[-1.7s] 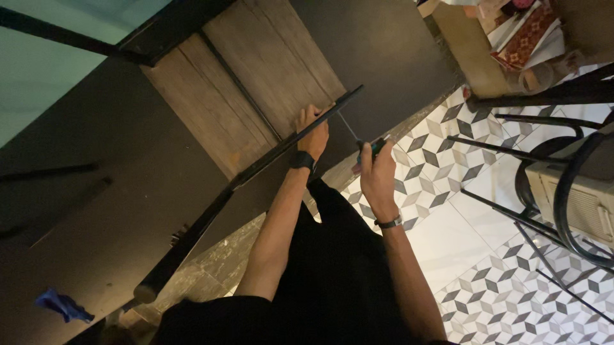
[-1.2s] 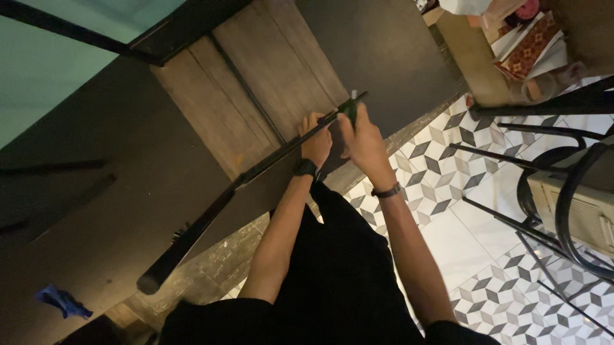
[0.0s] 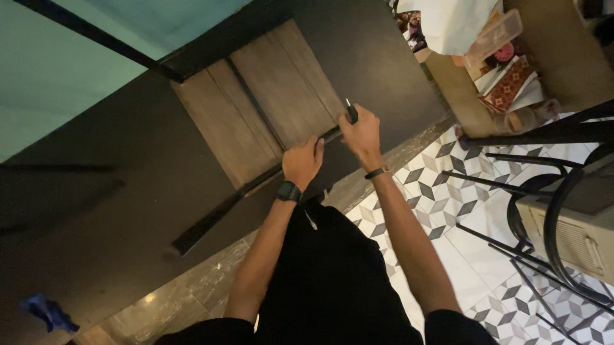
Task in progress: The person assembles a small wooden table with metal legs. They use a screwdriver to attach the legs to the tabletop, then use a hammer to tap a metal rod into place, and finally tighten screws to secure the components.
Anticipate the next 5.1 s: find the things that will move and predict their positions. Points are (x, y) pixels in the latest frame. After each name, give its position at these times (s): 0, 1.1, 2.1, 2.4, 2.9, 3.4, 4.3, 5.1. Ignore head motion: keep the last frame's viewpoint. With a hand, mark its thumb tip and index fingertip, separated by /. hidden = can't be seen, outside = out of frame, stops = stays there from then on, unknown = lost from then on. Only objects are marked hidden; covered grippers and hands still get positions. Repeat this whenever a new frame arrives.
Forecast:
T-handle hex screwdriver with black and teal grip: (352, 114) (339, 139) (359, 127) (364, 123) (362, 116) (357, 135) (348, 123) (354, 128)
left hand: (321, 141)/(315, 141) (330, 134)/(338, 131) (358, 136)/(356, 117) (364, 127)/(364, 119) (353, 131)/(352, 129) (344, 126)/(351, 124) (357, 130)/(352, 123) (359, 134)/(351, 125)
right hand: (343, 115)/(351, 124) (336, 133)/(348, 111) (372, 125)/(363, 108) (376, 126)/(386, 105) (360, 121)/(366, 110) (365, 146)/(352, 148) (359, 128)/(373, 105) (362, 133)/(359, 121)

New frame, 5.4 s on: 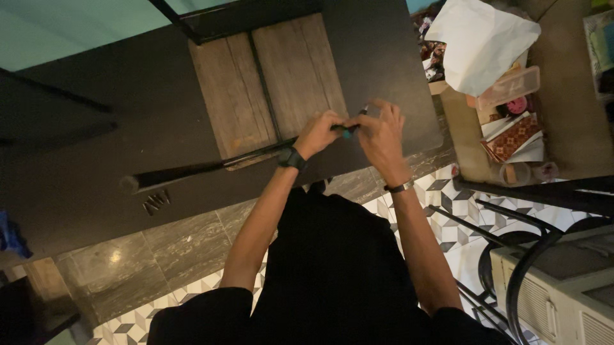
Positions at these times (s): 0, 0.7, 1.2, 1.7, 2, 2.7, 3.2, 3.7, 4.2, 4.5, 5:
left hand: (346, 132)/(351, 123) (347, 137)/(340, 122) (341, 131)/(346, 123) (346, 128)/(345, 119) (350, 131)/(351, 121) (348, 131)/(343, 121) (340, 132)/(339, 127) (348, 131)/(340, 128) (345, 129)/(348, 123) (349, 131)/(345, 122) (345, 133)/(348, 126)
right hand: (361, 129)/(351, 121) (343, 141)/(359, 126) (366, 127)/(381, 100) (340, 129)/(360, 109) (350, 132)/(364, 115) (347, 133)/(350, 119) (343, 129)/(363, 111) (347, 127)/(361, 112) (353, 139)/(349, 123) (347, 131)/(360, 118) (360, 130)/(348, 129)

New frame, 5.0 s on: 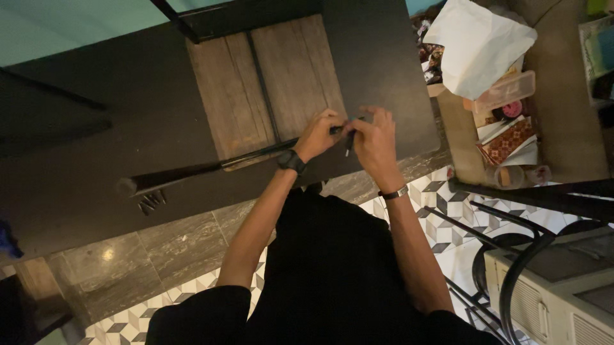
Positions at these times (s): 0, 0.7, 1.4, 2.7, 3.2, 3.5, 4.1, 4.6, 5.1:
T-handle hex screwdriver with black and teal grip: (350, 137) (360, 117) (352, 135) (355, 123) (350, 127) (356, 128) (354, 121) (347, 126) (353, 127)
right hand: (360, 131)/(349, 130) (353, 127)/(380, 126) (356, 129)/(345, 121) (350, 133)/(366, 125) (352, 133)/(348, 121) (351, 134)/(364, 117) (363, 122)/(367, 98) (340, 135)/(352, 115) (359, 127)/(349, 121)

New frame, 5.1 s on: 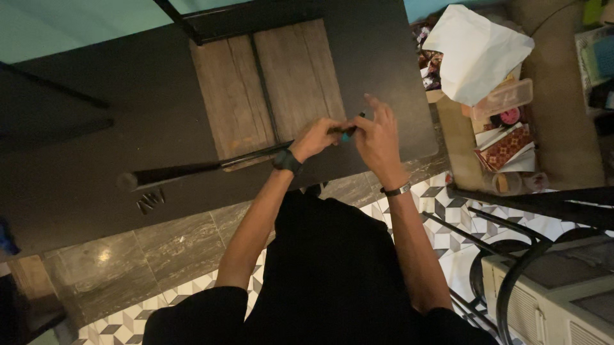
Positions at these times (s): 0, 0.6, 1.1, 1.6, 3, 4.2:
T-handle hex screwdriver with black and teal grip: (352, 128) (349, 130) (349, 125) (347, 130) (351, 122) (339, 128)
right hand: (358, 128)/(348, 122) (350, 142)/(352, 120) (348, 125)/(366, 102) (355, 137)/(347, 123) (361, 123)/(354, 106) (349, 121)/(369, 108)

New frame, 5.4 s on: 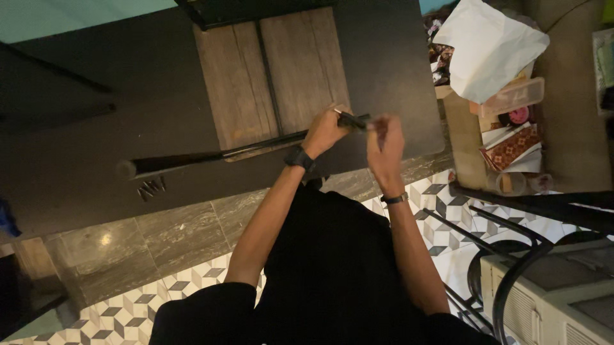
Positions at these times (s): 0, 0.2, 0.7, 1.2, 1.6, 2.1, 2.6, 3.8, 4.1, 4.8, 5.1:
T-handle hex screwdriver with black and teal grip: (351, 121) (355, 134) (356, 126) (350, 129) (356, 123) (354, 136) (354, 124) (350, 119) (344, 130) (359, 120) (348, 130)
right hand: (372, 125)/(378, 120) (365, 117)/(377, 120) (373, 123)/(361, 116) (355, 136)/(351, 123) (370, 130)/(359, 135) (353, 119)/(358, 120) (362, 119)/(370, 120) (355, 119)/(364, 118) (351, 137)/(347, 122) (372, 127)/(386, 107) (351, 133)/(351, 122)

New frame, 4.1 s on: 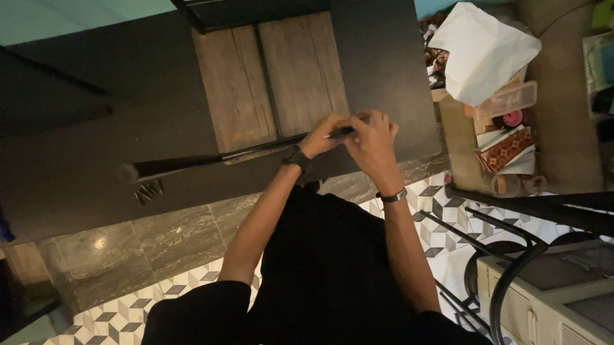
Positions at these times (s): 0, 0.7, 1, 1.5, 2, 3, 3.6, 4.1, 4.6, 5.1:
T-handle hex screwdriver with black and teal grip: (342, 132) (357, 121) (346, 131) (355, 128) (354, 126) (335, 99) (324, 107) (319, 127) (277, 180) (227, 218)
small black screw: hidden hidden hidden hidden hidden hidden hidden (352, 143) (299, 182) (241, 227)
left hand: (350, 135)/(352, 120) (349, 133)/(348, 125) (350, 132)/(340, 125) (346, 134)/(346, 129) (351, 132)/(347, 122) (333, 111)/(331, 108) (325, 121)/(321, 120) (325, 137)/(323, 131) (282, 189)/(284, 180) (229, 227)/(232, 218)
right hand: (349, 139)/(345, 124) (370, 129)/(383, 108) (350, 134)/(349, 123) (357, 138)/(368, 131) (351, 131)/(357, 122) (339, 133)/(349, 130) (344, 128)/(350, 123) (352, 147)/(352, 144) (302, 185)/(304, 176) (244, 223)/(245, 213)

